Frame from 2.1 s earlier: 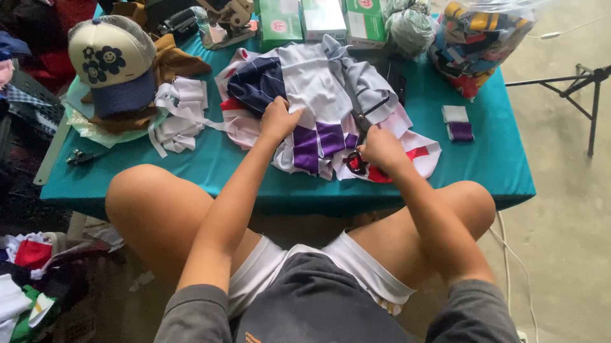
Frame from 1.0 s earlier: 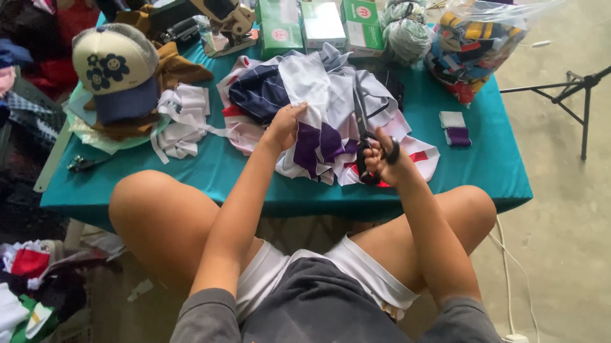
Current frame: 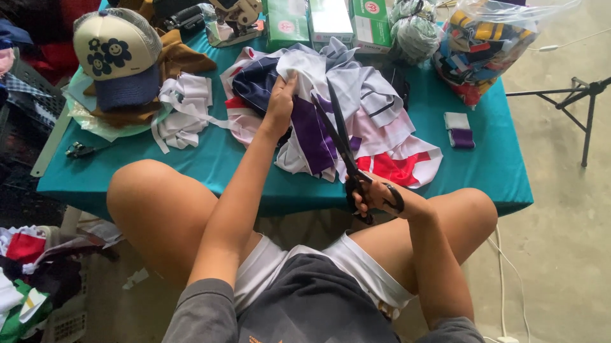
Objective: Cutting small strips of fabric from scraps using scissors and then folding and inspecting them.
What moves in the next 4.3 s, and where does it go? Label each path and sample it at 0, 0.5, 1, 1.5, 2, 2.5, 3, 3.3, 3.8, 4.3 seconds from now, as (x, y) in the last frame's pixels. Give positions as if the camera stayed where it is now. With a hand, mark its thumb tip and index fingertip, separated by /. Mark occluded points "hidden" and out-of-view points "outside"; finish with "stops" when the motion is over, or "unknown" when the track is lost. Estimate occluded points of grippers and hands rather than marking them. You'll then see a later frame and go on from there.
large black scissors: (347, 155) (338, 145) (342, 150) (344, 146) (340, 145) (344, 146) (340, 146) (343, 142) (342, 137) (342, 138)
white and purple fabric piece: (309, 107) (315, 110) (323, 112) (324, 114) (323, 114) (327, 114) (323, 115) (324, 110) stops
left hand: (294, 73)/(298, 65) (310, 87)/(310, 87) (334, 116)/(327, 119) (317, 102)/(321, 108) (321, 97)/(322, 100) (317, 85)/(319, 81) (310, 74)/(317, 77) (309, 66)/(312, 73) (306, 64)/(314, 66) (304, 62)/(311, 65)
right hand: (375, 180)/(350, 189) (345, 170)/(331, 169) (339, 170)/(339, 177) (343, 164)/(337, 174) (337, 169)/(336, 177) (337, 174)/(332, 170) (336, 177)/(332, 173) (340, 177)/(333, 165) (336, 175)/(335, 165) (336, 175)/(335, 164)

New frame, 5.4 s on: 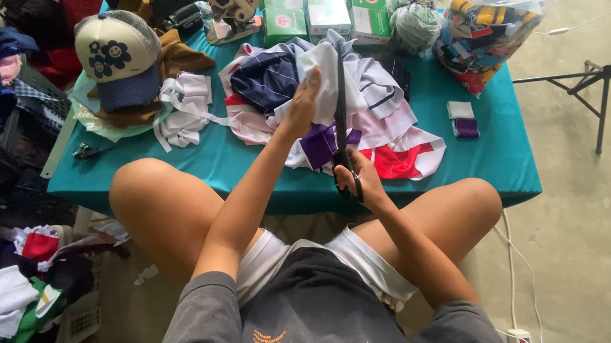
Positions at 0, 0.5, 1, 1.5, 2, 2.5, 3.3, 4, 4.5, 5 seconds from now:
large black scissors: (342, 129) (343, 128) (343, 127) (343, 127) (340, 135) (355, 145) (364, 145) (360, 151) (344, 162) (341, 158)
white and purple fabric piece: (325, 105) (326, 106) (326, 105) (326, 104) (322, 106) (302, 87) (313, 117) (309, 112) (300, 95) (305, 100)
left hand: (310, 73)/(320, 74) (307, 71)/(321, 73) (307, 69)/(323, 72) (304, 72)/(319, 77) (302, 70)/(314, 77) (252, 48)/(288, 36) (298, 97)/(295, 107) (295, 64)/(307, 70) (265, 43)/(285, 46) (284, 50)/(303, 65)
right hand: (334, 167)/(333, 159) (337, 165)/(335, 159) (335, 164)/(334, 161) (334, 163)/(334, 160) (335, 166)/(339, 169) (353, 184)/(353, 168) (360, 185)/(363, 167) (362, 191)/(358, 170) (361, 204)/(344, 187) (351, 201)/(339, 185)

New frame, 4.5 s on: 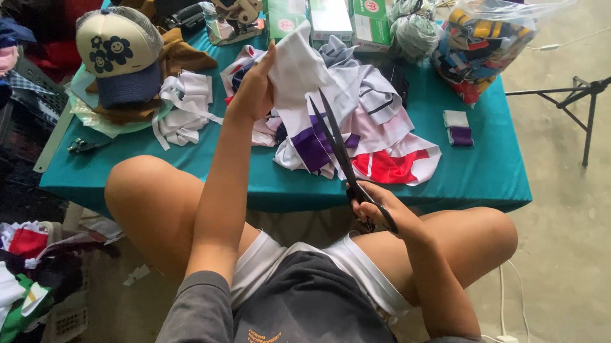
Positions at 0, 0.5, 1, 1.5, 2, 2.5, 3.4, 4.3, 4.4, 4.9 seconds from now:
large black scissors: (346, 165) (343, 160) (347, 147) (346, 145) (348, 144) (348, 143) (348, 143) (354, 152) (360, 146) (348, 166)
white and purple fabric piece: (304, 97) (309, 102) (327, 112) (327, 107) (328, 106) (326, 104) (325, 106) (303, 99) (302, 90) (302, 115)
left hand: (273, 45)/(291, 49) (290, 52)/(308, 68) (326, 67)/(338, 86) (309, 57)/(328, 64) (308, 53)/(333, 61) (306, 53)/(327, 59) (304, 51)/(329, 57) (274, 50)/(284, 46) (291, 51)/(292, 75) (289, 60)/(286, 85)
right hand: (361, 206)/(344, 189) (352, 202)/(340, 188) (345, 187)/(340, 165) (346, 187)/(338, 165) (345, 185)/(341, 166) (344, 187)/(342, 164) (345, 186)/(343, 168) (355, 182)/(359, 190) (360, 177)/(361, 184) (369, 205)/(342, 190)

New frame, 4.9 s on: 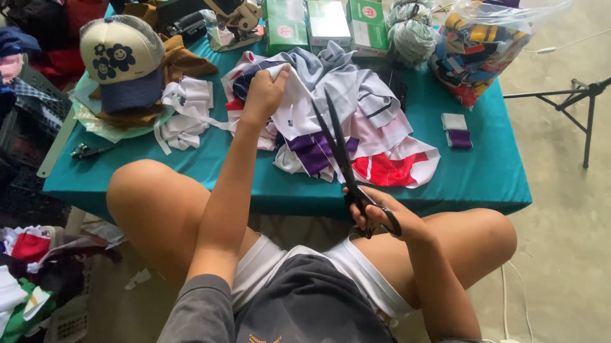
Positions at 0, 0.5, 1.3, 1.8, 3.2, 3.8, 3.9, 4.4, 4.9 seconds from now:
large black scissors: (347, 169) (343, 164) (356, 140) (355, 141) (345, 166) (351, 161) (348, 159) (343, 157) (366, 143)
white and purple fabric piece: (301, 119) (307, 110) (331, 118) (328, 119) (306, 123) (303, 104) (301, 105) (311, 105) (338, 125)
left hand: (288, 66)/(285, 90) (300, 64)/(307, 80) (333, 72)/(348, 86) (326, 75)/(339, 87) (273, 75)/(291, 77) (280, 51)/(289, 60) (282, 49)/(289, 60) (296, 60)/(302, 66) (343, 100)/(350, 110)
right hand: (368, 208)/(341, 193) (359, 204)/(338, 187) (350, 185)/(345, 173) (347, 184)/(346, 174) (357, 185)/(350, 200) (367, 199)/(343, 184) (365, 203)/(341, 185) (355, 206)/(337, 182) (357, 189)/(346, 172)

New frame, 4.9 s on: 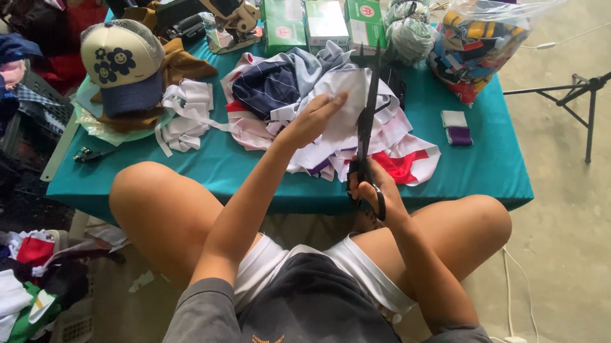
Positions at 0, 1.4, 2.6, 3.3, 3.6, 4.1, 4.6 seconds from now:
large black scissors: (364, 141) (361, 139) (359, 135) (359, 133) (362, 134) (362, 130) (364, 118)
white and purple fabric piece: (336, 124) (337, 124) (336, 122) (336, 121) (338, 125) (337, 128) (325, 136)
left hand: (341, 98)/(348, 108) (341, 81)/(352, 94) (333, 74)/(349, 79) (336, 72)/(352, 79) (344, 88)/(355, 98) (342, 91)/(351, 94) (326, 97)/(331, 99)
right hand: (356, 186)/(345, 170) (348, 181)/(348, 166) (350, 179)/(350, 167) (352, 175)/(350, 167) (355, 174)/(350, 167) (352, 158)/(350, 161) (363, 144)/(372, 137)

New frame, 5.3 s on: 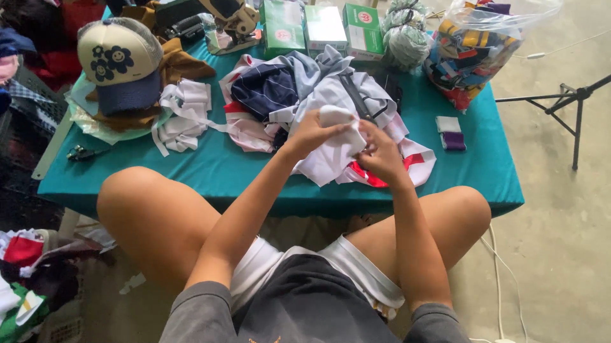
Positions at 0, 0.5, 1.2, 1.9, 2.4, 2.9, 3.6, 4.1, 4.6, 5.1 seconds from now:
white and purple fabric piece: (327, 143) (320, 134) (320, 125) stops
white and purple fabric strip: (351, 133) (364, 146) (368, 151) (363, 94) (339, 93) (333, 118) (332, 129) (335, 138) (325, 135) (328, 131)
left hand: (357, 128)/(351, 118) (331, 111)/(337, 110) (342, 117)/(328, 82) (339, 106)/(332, 101) (261, 99)/(243, 101) (271, 96)/(260, 100) (321, 144)/(326, 116) (335, 165)/(340, 156) (333, 133)/(335, 127) (332, 121)/(330, 119)
right hand: (350, 155)/(355, 125) (369, 142)/(365, 136) (380, 153)/(379, 136) (447, 78)/(443, 76) (450, 90)/(445, 81) (426, 90)/(422, 85) (347, 132)/(344, 119) (342, 132)/(339, 121) (344, 130)/(351, 124) (329, 142)/(330, 142)

